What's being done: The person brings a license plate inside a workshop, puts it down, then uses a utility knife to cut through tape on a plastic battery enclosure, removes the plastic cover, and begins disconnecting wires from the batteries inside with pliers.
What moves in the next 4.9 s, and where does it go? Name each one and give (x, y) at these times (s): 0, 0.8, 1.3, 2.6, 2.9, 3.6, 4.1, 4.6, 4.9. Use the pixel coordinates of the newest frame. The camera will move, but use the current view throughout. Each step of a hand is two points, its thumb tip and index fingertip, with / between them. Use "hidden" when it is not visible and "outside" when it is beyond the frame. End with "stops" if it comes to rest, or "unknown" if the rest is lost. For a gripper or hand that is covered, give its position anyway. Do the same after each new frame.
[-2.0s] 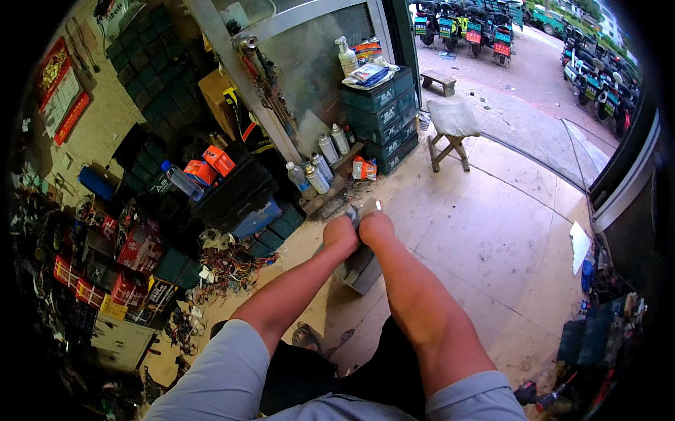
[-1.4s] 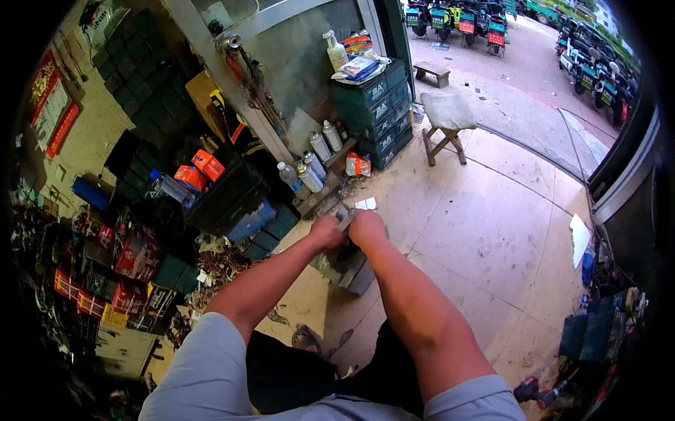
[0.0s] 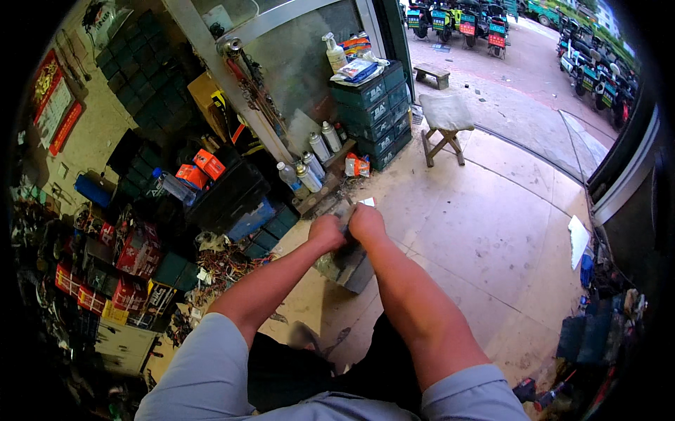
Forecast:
pliers: hidden (377, 255) (373, 251) (371, 248) (360, 254) (373, 226) (370, 225) (356, 232) (359, 232)
strip of clear packing tape: hidden (351, 211) (347, 211) (340, 215) (343, 211) (336, 252) (338, 302) (323, 315) (324, 322)
left hand: (341, 237)/(335, 232) (346, 244)/(337, 236) (339, 242)/(334, 234) (342, 237)/(334, 232) (340, 237)/(333, 234) (334, 256)/(332, 252) (319, 291)/(322, 283) (315, 336)/(316, 333) (311, 351)/(315, 347)
right hand: (354, 213)/(357, 215) (374, 256)/(378, 256) (364, 254)/(370, 253) (372, 260)/(375, 255) (369, 275)/(375, 264) (372, 243)/(378, 244) (360, 233)/(371, 239) (346, 241)/(358, 241) (351, 241)/(362, 242)

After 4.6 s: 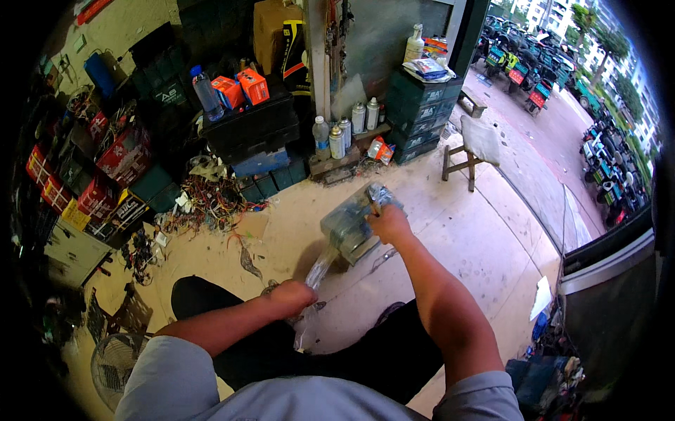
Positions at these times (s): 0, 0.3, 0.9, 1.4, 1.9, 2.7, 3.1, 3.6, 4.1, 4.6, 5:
pliers: (379, 213) (382, 214) (401, 208) (395, 209) (382, 189) (386, 195) (386, 196) (393, 200) (386, 204) stops
strip of clear packing tape: (313, 284) (312, 292) (315, 284) (332, 274) (333, 267) (331, 291) (330, 302) stops
left hand: (303, 304)/(305, 301) (295, 318)/(299, 315) (304, 312)/(309, 307) (330, 286)/(334, 279) (346, 296)/(348, 285) (366, 238)/(359, 213) (371, 230)/(367, 203) stops
right hand: (367, 218)/(376, 222) (373, 220)/(380, 224) (395, 212)/(395, 220) (386, 211)/(385, 215) (373, 202)/(388, 196) (380, 200)/(389, 209) (384, 203)/(393, 208) (383, 198)/(390, 212) (369, 203)/(388, 221) (375, 206)/(379, 214) (379, 209)/(383, 216)

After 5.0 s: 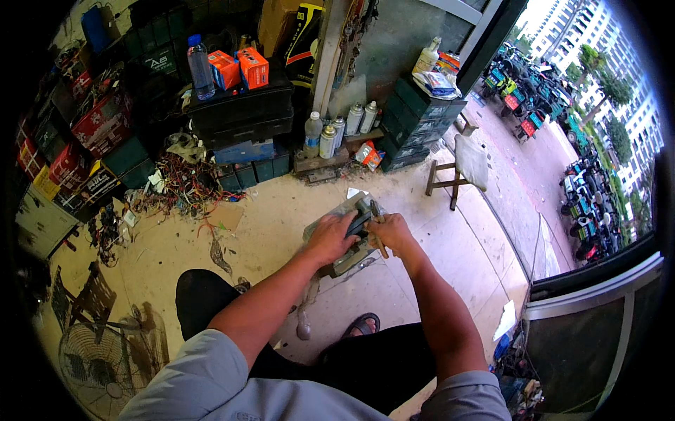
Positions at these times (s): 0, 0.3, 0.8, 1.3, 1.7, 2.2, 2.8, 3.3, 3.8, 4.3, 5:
grey plastic battery enclosure: (347, 235) (349, 235) (349, 233) (345, 233) (350, 233) (349, 231) (343, 242) (293, 258) (274, 269) (291, 262) (311, 255)
pliers: (378, 222) (383, 217) (394, 221) (386, 213) (420, 213) (393, 201) (418, 217) (390, 231) (412, 227) (390, 241) (414, 221)
strip of clear packing tape: (305, 312) (305, 312) (305, 312) (305, 312) (305, 312) (305, 312) (387, 222) (349, 239) (382, 224) (357, 249) (375, 221)
left hand: (356, 240)/(355, 212) (357, 240)/(357, 214) (355, 232)/(359, 215) (354, 234)/(354, 208) (354, 251)/(358, 212) (357, 244)/(354, 212) (332, 253)/(335, 231) (269, 274)/(268, 256) (250, 280)/(244, 266) (260, 275)/(255, 261) (304, 264)/(297, 251)
right hand: (368, 223)/(371, 231) (382, 226)/(388, 230) (387, 221)/(388, 231) (375, 214)/(371, 222) (396, 221)/(408, 224) (382, 207)/(388, 207) (404, 219)/(407, 224) (375, 232)/(378, 240) (400, 221)/(399, 225) (378, 240)/(377, 240) (404, 218)/(401, 214)

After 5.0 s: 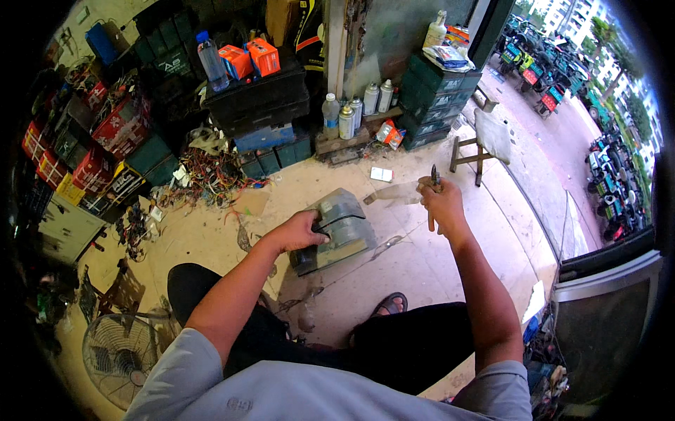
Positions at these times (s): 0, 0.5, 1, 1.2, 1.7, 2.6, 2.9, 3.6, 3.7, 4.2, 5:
grey plastic battery enclosure: (333, 232) (371, 221) (389, 218) (384, 216) (350, 211) (365, 221) (365, 221) (363, 211) (365, 210) (364, 211) (358, 211)
pliers: (435, 191) (481, 211) (471, 221) (469, 219) (436, 209) (422, 210) (413, 223) (368, 266) (370, 263) (371, 262) (405, 268)
strip of clear packing tape: (397, 195) (444, 212) (437, 229) (435, 231) (404, 231) (382, 216) (353, 188) (352, 273) (351, 273) (353, 279) (408, 236)
left hand: (326, 240)/(320, 228) (388, 209)/(372, 206) (409, 199)/(404, 201) (397, 196)/(395, 198) (340, 179)/(345, 183) (381, 215)/(378, 208) (345, 193)/(342, 191) (374, 198)/(375, 187) (375, 197)/(375, 187) (373, 196)/(373, 187) (376, 187)/(375, 187)
right hand: (423, 188)/(421, 185) (469, 205)/(469, 200) (463, 225)/(461, 219) (461, 227)/(459, 222) (431, 216)/(431, 215) (404, 201)/(404, 202) (396, 208)/(398, 222) (362, 253)/(365, 255) (363, 253)/(365, 257) (366, 259)/(368, 262) (411, 250)/(408, 249)

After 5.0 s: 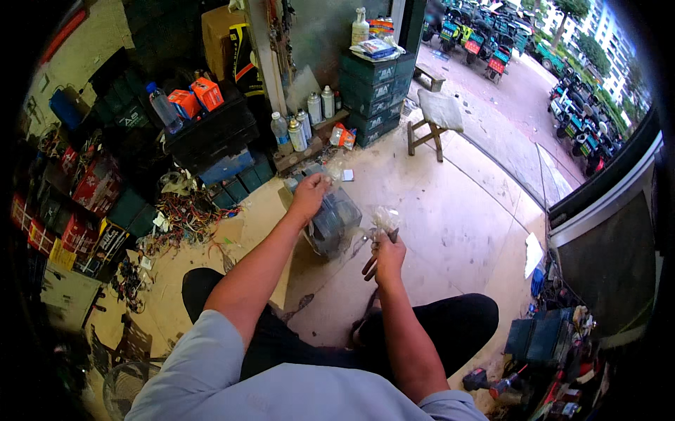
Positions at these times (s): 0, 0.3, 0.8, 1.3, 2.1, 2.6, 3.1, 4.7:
pliers: (381, 253) (367, 231) (362, 217) (351, 212) (362, 255) (362, 263) (357, 275) (442, 246)
strip of clear packing tape: (378, 223) (350, 215) (271, 162) (283, 178) (291, 194) (303, 207) (320, 213) (335, 229)
left hand: (332, 184)/(332, 184) (344, 209)/(348, 203) (277, 186)/(272, 182) (286, 196)/(282, 195) (297, 209)/(294, 209) (319, 229)/(316, 229) (334, 243)/(327, 243) (326, 248)/(321, 239)
right hand: (382, 234)/(379, 234) (371, 204)/(367, 198) (355, 215)/(360, 203) (353, 216)/(353, 211) (364, 256)/(366, 256) (365, 267)/(365, 265) (362, 281)/(362, 281) (445, 217)/(435, 217)

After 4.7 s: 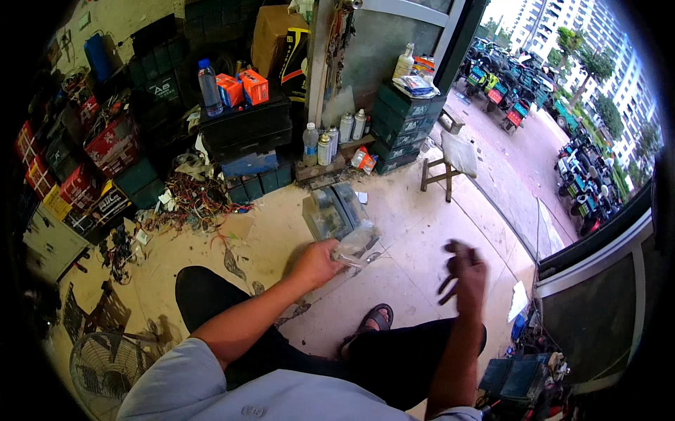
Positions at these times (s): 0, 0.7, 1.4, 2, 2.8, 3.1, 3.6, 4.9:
strip of clear packing tape: (355, 244) (352, 239) (362, 230) (369, 240) (345, 240) (372, 261) (358, 246) (340, 253)
left hand: (344, 261)/(339, 251) (335, 242)/(347, 223) (357, 239)/(353, 211) (372, 255)/(367, 215) (348, 234)/(346, 211) (379, 271)/(376, 226) (357, 234)/(361, 218) (335, 215)/(346, 209)
right hand: (459, 248)/(449, 248) (470, 273)/(471, 271) (355, 230)/(351, 223) (369, 231)/(367, 214) (372, 238)/(341, 230) (388, 231)/(378, 219) (351, 252)/(372, 220) (338, 262)/(349, 238)

